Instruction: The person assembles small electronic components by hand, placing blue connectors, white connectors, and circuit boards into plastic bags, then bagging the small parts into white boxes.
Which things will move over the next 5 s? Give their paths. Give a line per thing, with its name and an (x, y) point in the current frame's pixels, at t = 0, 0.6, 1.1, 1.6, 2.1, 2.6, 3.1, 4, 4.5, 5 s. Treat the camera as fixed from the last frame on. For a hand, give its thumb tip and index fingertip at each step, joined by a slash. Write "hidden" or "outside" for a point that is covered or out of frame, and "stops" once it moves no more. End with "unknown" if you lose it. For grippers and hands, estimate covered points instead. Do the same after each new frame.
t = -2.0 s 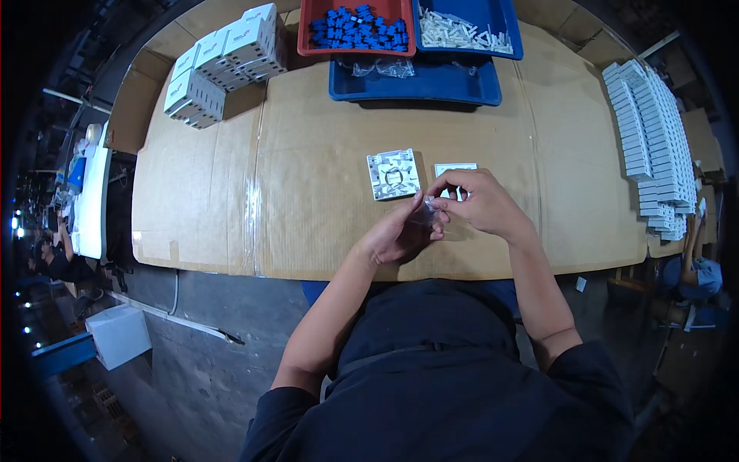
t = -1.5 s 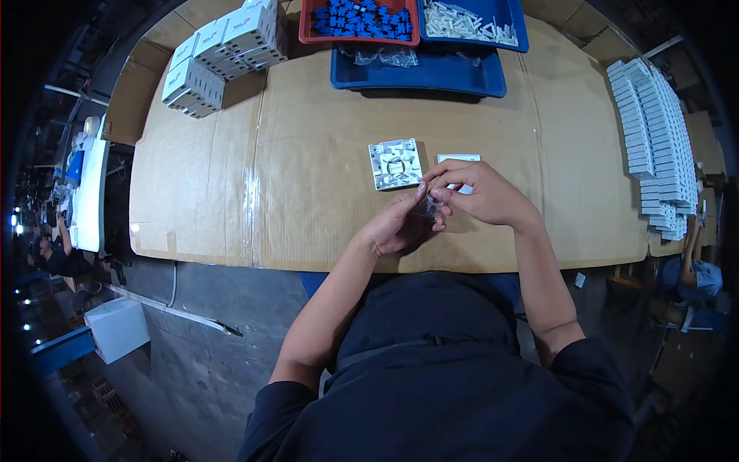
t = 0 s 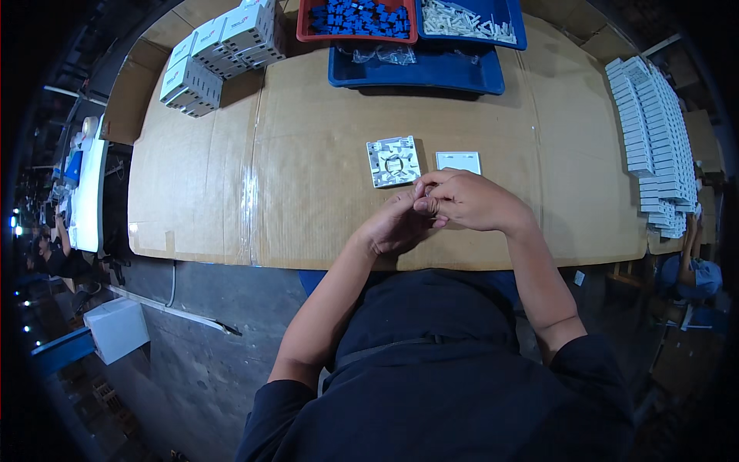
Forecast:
small thin fastener: hidden hidden hidden hidden (474, 25) (472, 95) (436, 181) hidden hidden hidden
right hand: (424, 204)/(424, 207) (432, 183)/(426, 177) (493, 34)/(488, 32) (478, 29)/(476, 28) (477, 30)/(482, 27) (476, 94)/(472, 90) (442, 180)/(440, 175) (425, 190)/(419, 194) (475, 56)/(472, 52) (470, 37)/(470, 36)

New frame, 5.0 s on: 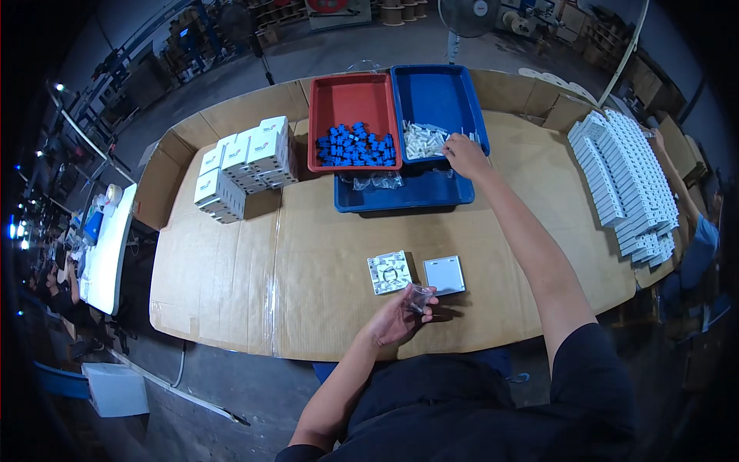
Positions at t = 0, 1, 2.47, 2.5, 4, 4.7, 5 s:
small clear plastic bag: (418, 299) (419, 295) (420, 302) (420, 302) (412, 270) (412, 280) (411, 285)
white plastic wall plug: (445, 144) (445, 221) hidden hidden hidden hidden hidden
thin clear plastic sleeve: hidden hidden (460, 144) (458, 143) (444, 228) (412, 268) hidden
left hand: (407, 284)/(433, 291) (406, 280)/(433, 285) (409, 288)/(434, 295) (408, 287)/(434, 294) (396, 254)/(425, 253) (396, 266)/(415, 261) (396, 265)/(419, 263)
right hand: (446, 151)/(446, 150) (451, 223)/(443, 217) (462, 148)/(460, 147) (460, 146)/(458, 145) (466, 223)/(465, 220) (420, 271)/(415, 266) (420, 278)/(421, 276)

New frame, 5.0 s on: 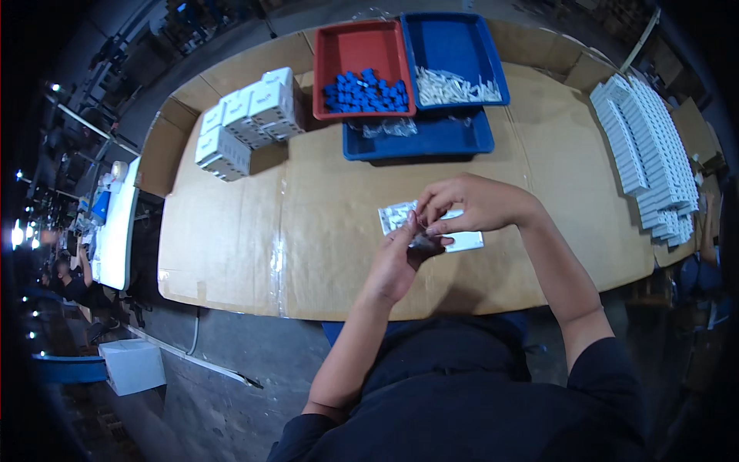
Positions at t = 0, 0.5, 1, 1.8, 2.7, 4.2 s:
small clear plastic bag: (424, 237) (419, 221) (420, 224) (420, 226) (424, 232) (422, 238)
left hand: (408, 215)/(433, 213) (405, 216)/(422, 199) (411, 220)/(414, 219) (409, 223)/(408, 219) (421, 231)/(420, 224) (401, 229)/(412, 227)
right hand: (434, 229)/(435, 227) (434, 219)/(433, 203) (432, 220)/(430, 214) (434, 225)/(430, 216) (437, 227)/(437, 220) (445, 240)/(440, 234)

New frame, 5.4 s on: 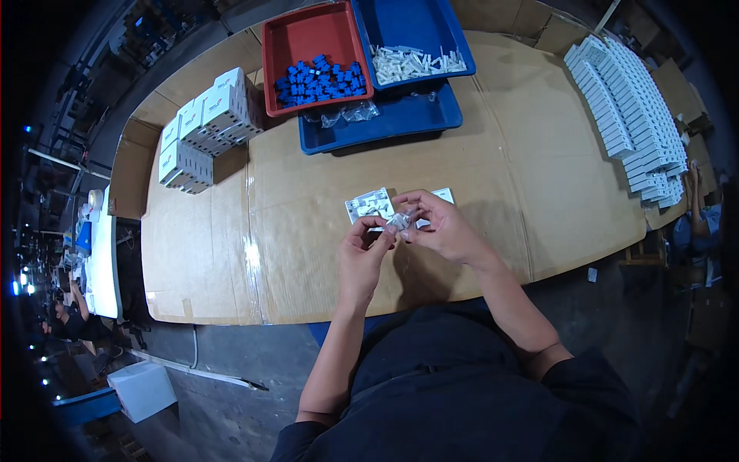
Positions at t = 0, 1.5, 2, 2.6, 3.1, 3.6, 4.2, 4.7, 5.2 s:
small clear plastic bag: (400, 222) (374, 206) (374, 210) (374, 222) stops
blue connector: hidden hidden hidden hidden hidden hidden (327, 60) (344, 77) (374, 102)
left hand: (390, 226)/(388, 224) (367, 206)/(364, 195) (365, 212)/(362, 201) (359, 226)/(360, 217) (363, 250)/(363, 229) (379, 247)/(349, 207) (379, 248)/(355, 211) (379, 248)/(356, 213) (377, 250)/(346, 206)
right hand: (405, 232)/(396, 201) (388, 208)/(379, 196) (388, 200)/(381, 192) (389, 218)/(390, 214) (389, 232)/(391, 224) (364, 107)/(365, 106) (326, 61)/(335, 57) (357, 87)/(353, 81) (389, 111)/(394, 94)

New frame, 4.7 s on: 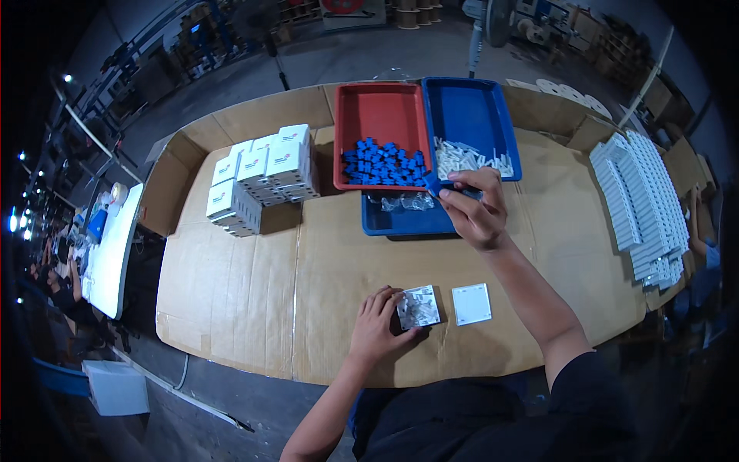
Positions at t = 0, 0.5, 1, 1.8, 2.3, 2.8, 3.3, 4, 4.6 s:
small clear plastic bag: (418, 307) (418, 307) (418, 307) (418, 307) (418, 307) (410, 301) (408, 299) (410, 321) (426, 327)
white square plastic box base: (417, 307) (417, 307) (417, 307) (417, 307) (417, 307) (410, 299) (408, 297) (412, 323) (428, 330)
white square box lid: (471, 304) (471, 304) (471, 304) (471, 304) (471, 304) (472, 303) (477, 299) (477, 293) (461, 292)
blue connector: (434, 184) (463, 218) (418, 286) (402, 297) (401, 296) (410, 280) (419, 283) (431, 332) (445, 340)
left hand: (418, 328)/(402, 295) (415, 330)/(395, 287) (414, 328)/(391, 288) (413, 326)/(393, 290) (413, 327)/(392, 289) (411, 328)/(381, 283) (412, 319)/(388, 278) (384, 314)/(417, 298) (402, 314)/(437, 303)
right hand: (440, 193)/(446, 193) (471, 227)/(481, 217) (419, 295)/(418, 277) (410, 304)/(405, 293) (409, 304)/(405, 292) (456, 313)/(450, 285) (493, 299)/(488, 294) (479, 298)/(471, 270) (481, 275)/(444, 268)

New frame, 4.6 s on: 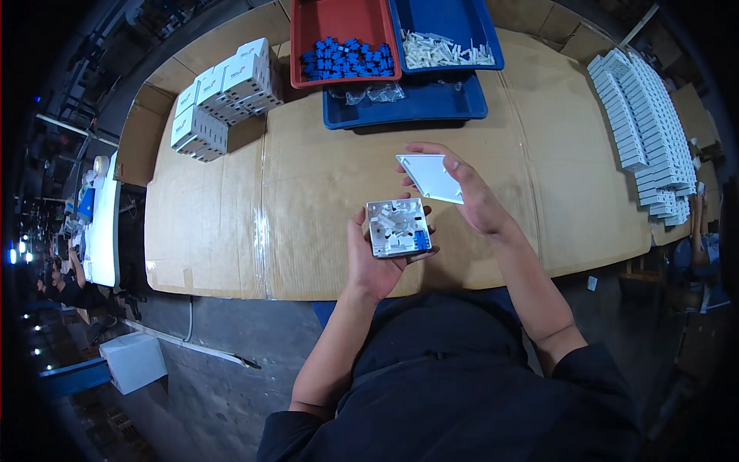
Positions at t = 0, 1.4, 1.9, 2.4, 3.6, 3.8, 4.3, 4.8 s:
white square plastic box base: (398, 228) (412, 220) (413, 225) (414, 231) (423, 225) (416, 231) (419, 224) (418, 217)
white square box lid: (431, 178) (412, 212) (411, 217) (407, 217) (417, 222) (412, 225) (420, 228) (419, 224)
blue connector: (421, 240) (435, 231) (433, 236) hidden hidden hidden hidden hidden
left hand: (368, 210)/(410, 197) (387, 201)/(422, 197) (391, 204)/(423, 200) (387, 209)/(420, 203) (429, 247)/(421, 198) (424, 244)/(411, 200) (416, 238)/(406, 218) (402, 237)/(386, 210)
right hand: (452, 155)/(410, 152) (403, 200)/(393, 201) (400, 207)/(396, 214) (411, 221)/(397, 205) (427, 233)/(419, 214) (431, 239)/(429, 211) (433, 237)/(432, 210) (431, 243)/(429, 196)

